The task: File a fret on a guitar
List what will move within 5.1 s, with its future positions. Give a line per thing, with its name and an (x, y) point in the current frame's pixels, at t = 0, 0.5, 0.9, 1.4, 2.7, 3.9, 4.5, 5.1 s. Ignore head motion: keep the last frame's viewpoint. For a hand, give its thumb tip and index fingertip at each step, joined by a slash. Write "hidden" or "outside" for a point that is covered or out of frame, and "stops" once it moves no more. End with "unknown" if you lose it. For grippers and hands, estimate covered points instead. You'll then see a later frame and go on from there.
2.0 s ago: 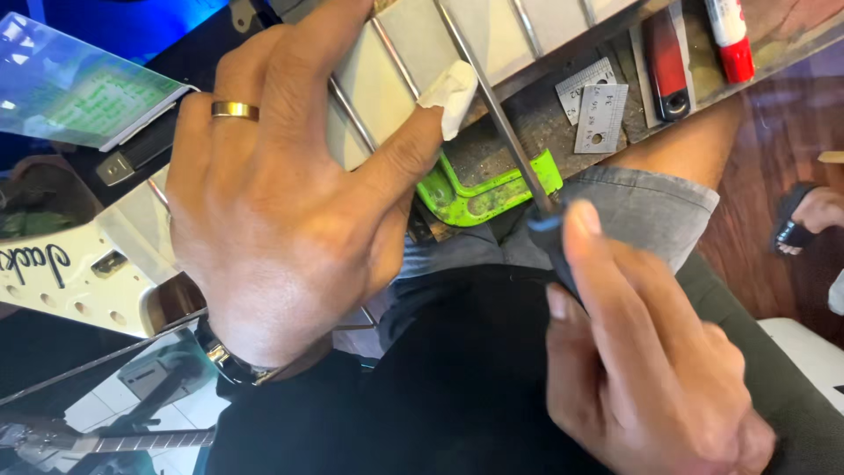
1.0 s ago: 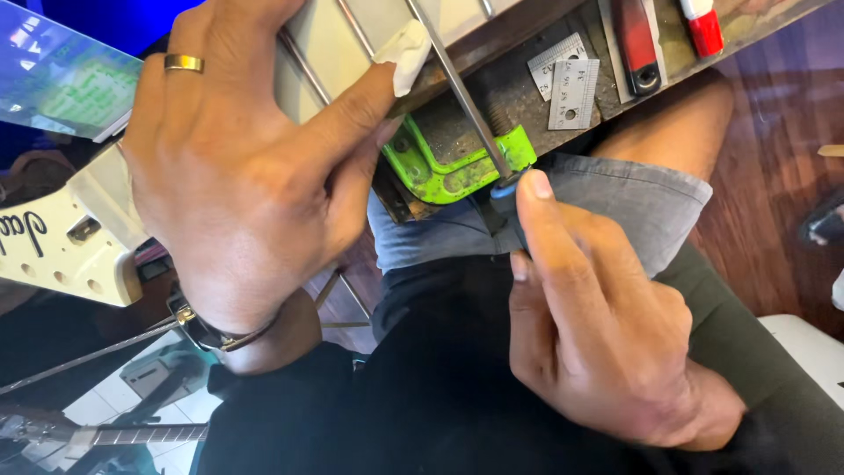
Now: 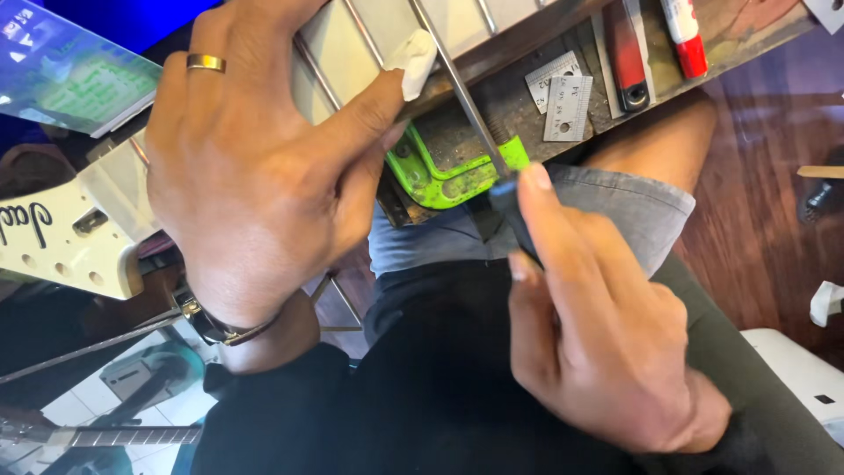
metal file with black and blue handle: (504, 175) (455, 108) (523, 207) (518, 206) (469, 103) (471, 77) (510, 182) (768, 167)
left hand: (383, 94)/(394, 81) (393, 90)/(398, 88) (391, 90)/(396, 82) (382, 91)/(398, 88) (386, 84)/(397, 75) (381, 89)/(375, 78) (359, 84)/(402, 69) (388, 94)/(365, 79)
right hand: (534, 252)/(534, 173) (500, 187)/(482, 106) (547, 278)/(554, 217) (542, 274)/(550, 214) (492, 186)/(497, 93) (494, 157)/(450, 62) (544, 261)/(538, 184) (709, 253)/(837, 175)

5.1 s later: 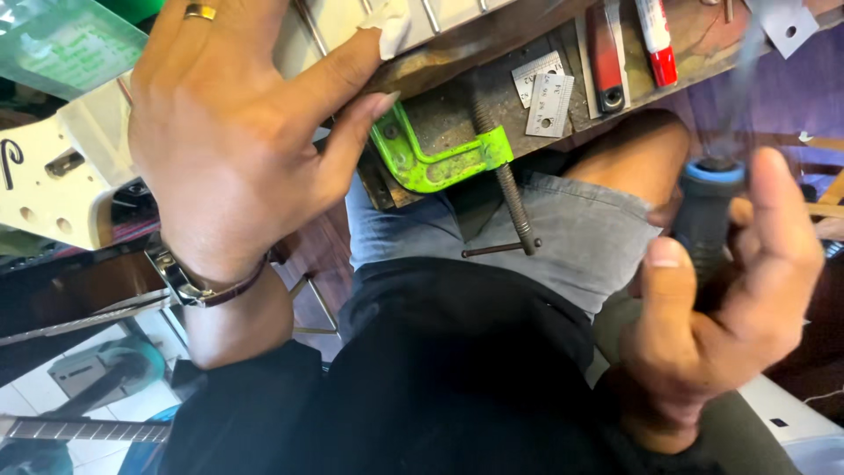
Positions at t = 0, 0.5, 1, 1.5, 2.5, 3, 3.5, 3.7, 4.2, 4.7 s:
metal file with black and blue handle: (719, 158) (814, 194) (788, 199) (787, 201) (509, 204) (495, 183) (507, 194) (473, 114) (470, 109) (492, 152)
left hand: (378, 71)/(356, 49) (451, 351)/(422, 349) (451, 257)/(474, 252) (448, 250)/(453, 261) (400, 81)/(344, 39) (390, 69)/(385, 63) (346, 64)/(391, 49) (346, 57)/(397, 39) (373, 66)/(395, 48) (357, 82)/(391, 55)
right hand: (667, 239)/(776, 166) (745, 256)/outside (731, 263)/(826, 208) (726, 268)/(823, 202) (528, 275)/(534, 221) (508, 255)/(513, 193) (524, 264)/(531, 210) (491, 191)/(505, 114) (490, 193)/(501, 110) (516, 239)/(530, 160)

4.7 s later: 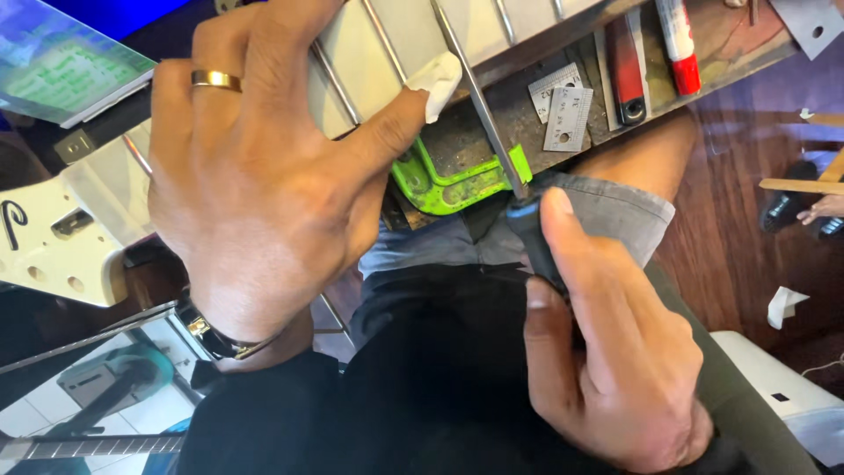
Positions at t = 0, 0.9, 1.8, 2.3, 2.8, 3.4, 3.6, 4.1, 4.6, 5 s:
metal file with black and blue handle: (521, 195) (519, 210) (492, 114) (524, 192) (515, 209) (518, 137) (516, 163) (469, 100) (488, 94) (473, 82)
left hand: (372, 120)/(410, 95) (396, 98)/(421, 97) (406, 97)/(416, 92) (388, 100)/(408, 93) (422, 84)/(417, 87) (397, 88)/(404, 90) (388, 83)/(392, 89) (374, 93)/(409, 84) (394, 79)/(406, 76) (384, 92)/(413, 74)
right hand: (548, 285)/(564, 207) (544, 282)/(555, 223) (527, 196)/(527, 105) (552, 265)/(558, 185) (538, 289)/(540, 217) (544, 217)/(553, 127) (544, 241)/(548, 154) (507, 179)/(494, 85) (522, 185)/(515, 83) (505, 176)/(504, 67)

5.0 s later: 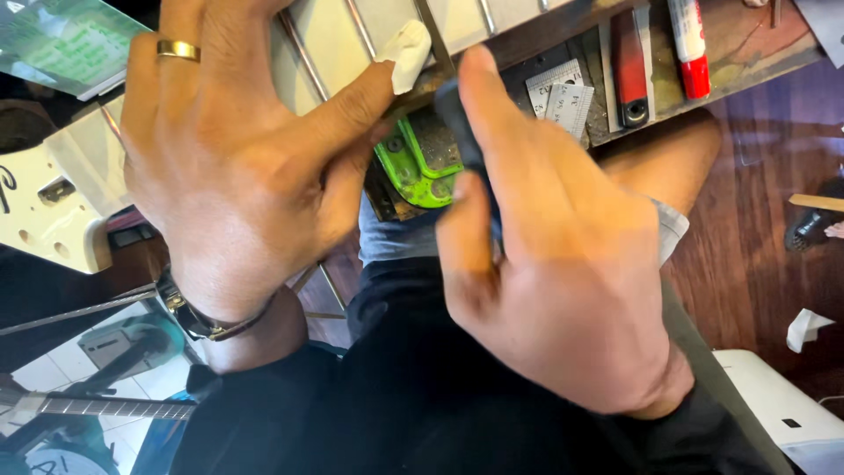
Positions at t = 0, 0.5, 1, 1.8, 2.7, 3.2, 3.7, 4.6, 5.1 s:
metal file with black and blue handle: (448, 77) (450, 70) (446, 61) (496, 175) (489, 205) (512, 183) (491, 198) (496, 215) (532, 173)
left hand: (366, 82)/(395, 65) (355, 91)/(391, 58) (365, 80)/(386, 62) (382, 73)/(399, 82) (386, 66)/(394, 94) (392, 66)/(372, 75) (338, 82)/(388, 81) (380, 50)/(392, 71) (368, 58)/(383, 84)
right hand: (480, 175)/(479, 62) (484, 171)/(480, 54) (484, 160)/(481, 47) (516, 259)/(533, 170) (500, 278)/(520, 210) (541, 265)/(551, 175) (503, 280)/(517, 199) (507, 285)/(521, 227) (536, 257)/(578, 183)

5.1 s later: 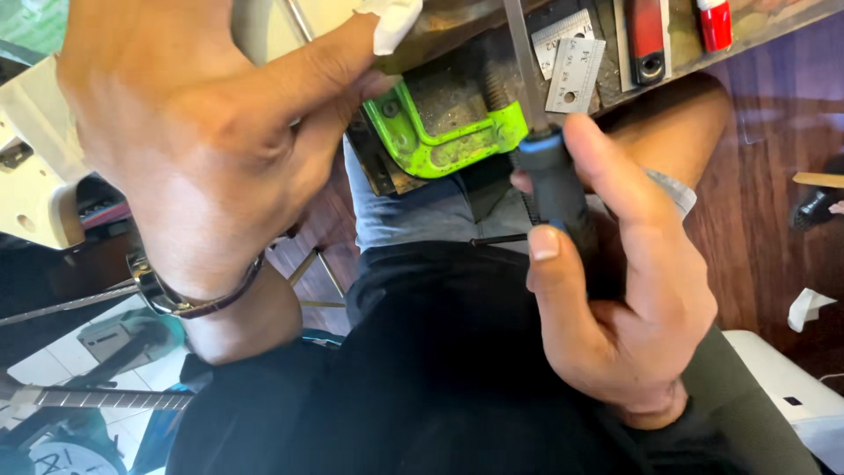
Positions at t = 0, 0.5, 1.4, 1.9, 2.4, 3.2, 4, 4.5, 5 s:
metal file with black and blue handle: (539, 131) (507, 177) (493, 152) (497, 178) (492, 170) (475, 107) outside (559, 178) (508, 191)
left hand: (355, 7)/(372, 34) (364, 18)/(379, 12) outside/(386, 18) (344, 20)/(387, 7) (357, 22)/(387, 29) (348, 28)/(386, 33) (369, 23)/(377, 6) (378, 13)/(347, 38) (352, 20)/(375, 11)
right hand: (544, 225)/(590, 141) (520, 251)/(533, 193) (509, 240)/(522, 155) (508, 233)/(493, 198) (498, 214)/(485, 168) (502, 190)/(477, 114) (461, 131)/outside (557, 266)/(580, 200) (520, 256)/(517, 209)

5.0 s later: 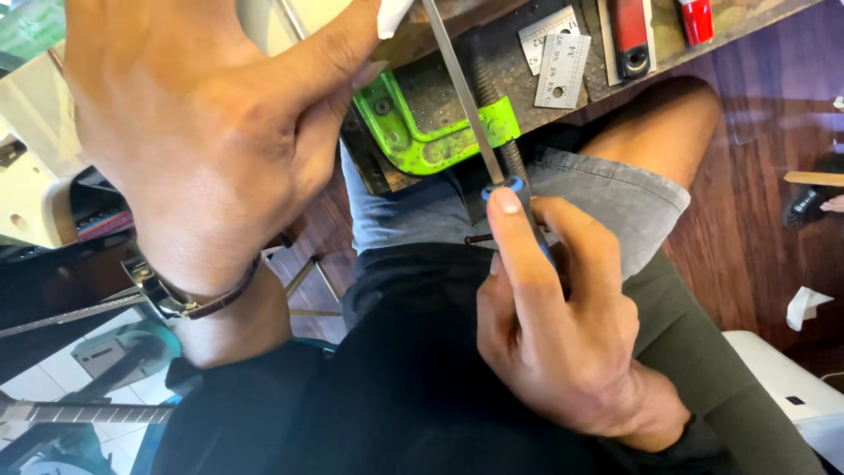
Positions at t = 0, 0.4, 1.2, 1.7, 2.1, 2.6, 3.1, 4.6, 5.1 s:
metal file with black and blue handle: (498, 179) (491, 173) (469, 81) (516, 49) (524, 128) (460, 33) (502, 163) (491, 98) (491, 43)
left hand: (341, 15)/(364, 6) (312, 28)/(360, 16) outside/(356, 14) (341, 21)/(357, 27) (332, 3)/(357, 26) (353, 21)/(368, 6) (341, 12)/(374, 6) (357, 28)/outside outside/(368, 5)
right hand: (513, 244)/(507, 197) (519, 242)/(496, 186) (500, 162)/(484, 89) (525, 155)/(558, 59) (568, 207)/(578, 107) (509, 116)/(491, 22) (525, 247)/(535, 166) (528, 179)/(510, 91) (516, 143)/(541, 30)

